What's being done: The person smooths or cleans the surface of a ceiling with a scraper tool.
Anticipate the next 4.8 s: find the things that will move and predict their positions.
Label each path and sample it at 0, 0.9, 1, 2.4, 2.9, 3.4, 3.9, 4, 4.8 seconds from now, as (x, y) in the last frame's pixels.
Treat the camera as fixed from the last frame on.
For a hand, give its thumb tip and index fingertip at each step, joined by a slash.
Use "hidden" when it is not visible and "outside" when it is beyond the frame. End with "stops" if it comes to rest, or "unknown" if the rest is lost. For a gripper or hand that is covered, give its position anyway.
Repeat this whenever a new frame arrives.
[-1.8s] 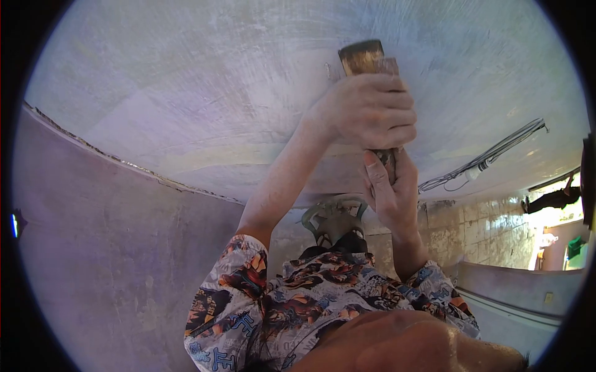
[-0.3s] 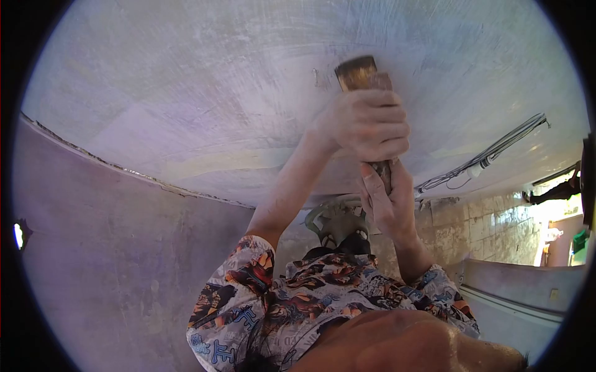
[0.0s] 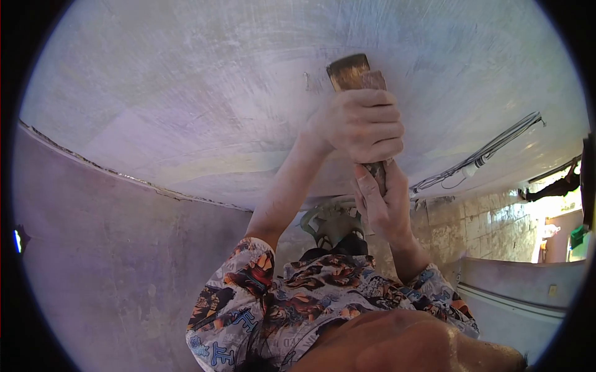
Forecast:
rusty metal scraper: (359, 102) (362, 151) (348, 167) (387, 115) (397, 116) (401, 115) (402, 116) (409, 102) (407, 101)
left hand: (387, 141)/(384, 139) (376, 180)/(390, 173) (368, 196)/(384, 187) (405, 146)/(408, 145) (413, 151)/(414, 148) (420, 148)/(418, 145) (421, 144)/(418, 141) (428, 140)/(427, 137) (427, 138)/(426, 136)
right hand: (360, 169)/(357, 166) (370, 188)/(364, 191) (361, 204)/(356, 207) (392, 175)/(392, 171) (396, 174)/(396, 167) (398, 175)/(399, 170) (398, 169)/(399, 168) (404, 166)/(404, 166) (406, 164)/(404, 165)

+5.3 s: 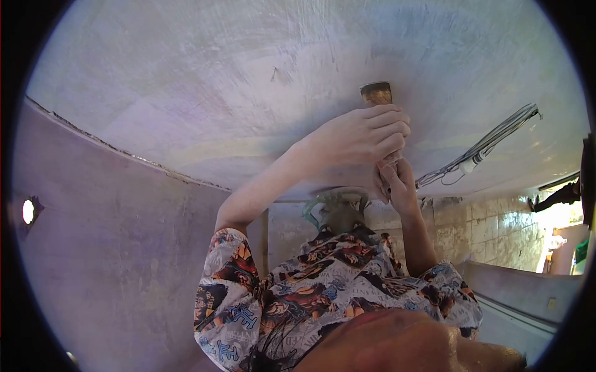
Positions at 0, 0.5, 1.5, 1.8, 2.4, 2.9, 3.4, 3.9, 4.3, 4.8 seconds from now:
rusty metal scraper: (384, 119) (367, 164) (317, 173) (312, 183) (336, 170) (287, 193) (331, 189) (318, 173) (289, 149) (266, 140)
folded piece of sandpaper: hidden (314, 155) (328, 206) (324, 212) (354, 197) (361, 184) (371, 188) (440, 155) (450, 67) (433, 64)
left hand: (392, 151)/(392, 145) (335, 139)/(333, 152) (327, 213)/(320, 200) (323, 219)/(314, 211) (326, 201)/(324, 194) (314, 192)/(320, 191) (364, 194)/(354, 182) (343, 174)/(343, 177) (302, 153)/(307, 155) (275, 137)/(291, 150)
right hand: (381, 160)/(376, 161) (374, 194)/(366, 187) (343, 197)/(331, 188) (341, 208)/(332, 202) (361, 201)/(355, 196) (367, 193)/(360, 185) (373, 200)/(371, 181) (428, 164)/(429, 149) (442, 78)/(436, 61) (433, 79)/(432, 71)

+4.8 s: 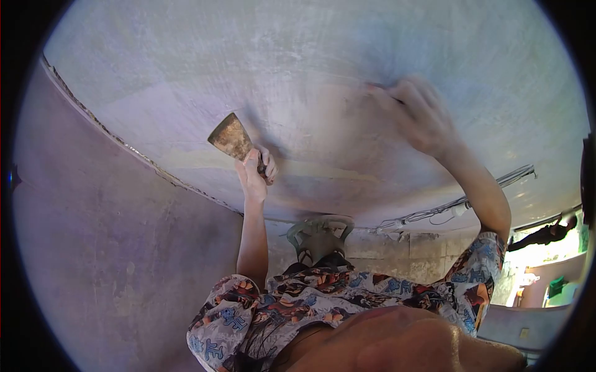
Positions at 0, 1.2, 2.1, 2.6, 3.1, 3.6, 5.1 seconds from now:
rusty metal scraper: (242, 149) (255, 147) (250, 139) (249, 135) (249, 132) (248, 125) (249, 130)
folded piece of sandpaper: (388, 93) (403, 119) (405, 113) (349, 81) (410, 88) (410, 115) (398, 125)
left hand: (250, 147)/(263, 162) (262, 144)/(276, 162) (255, 136)/(269, 156) (257, 135)/(269, 155) (259, 132)/(266, 154) (257, 124)/(265, 145) (259, 128)/(270, 147)
right hand: (388, 106)/(385, 99) (402, 145)/(392, 119) (409, 131)/(405, 125) (345, 122)/(332, 112) (419, 108)/(404, 96) (399, 100)/(407, 92) (389, 107)/(395, 102)

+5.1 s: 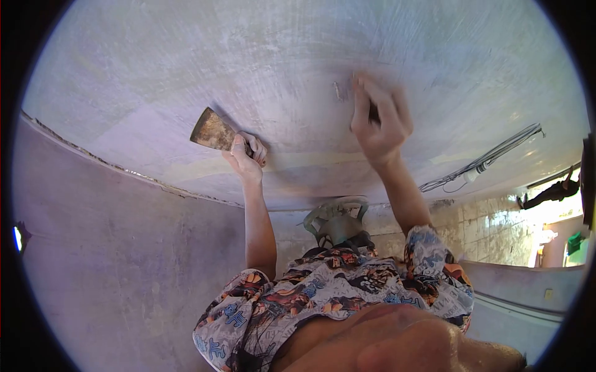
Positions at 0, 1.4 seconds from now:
rusty metal scraper: (226, 138) (285, 185)
folded piece of sandpaper: (371, 102) (335, 184)
left hand: (234, 134)/(251, 149) (291, 192)/(305, 193)
right hand: (358, 84)/(361, 79) (326, 186)/(325, 180)

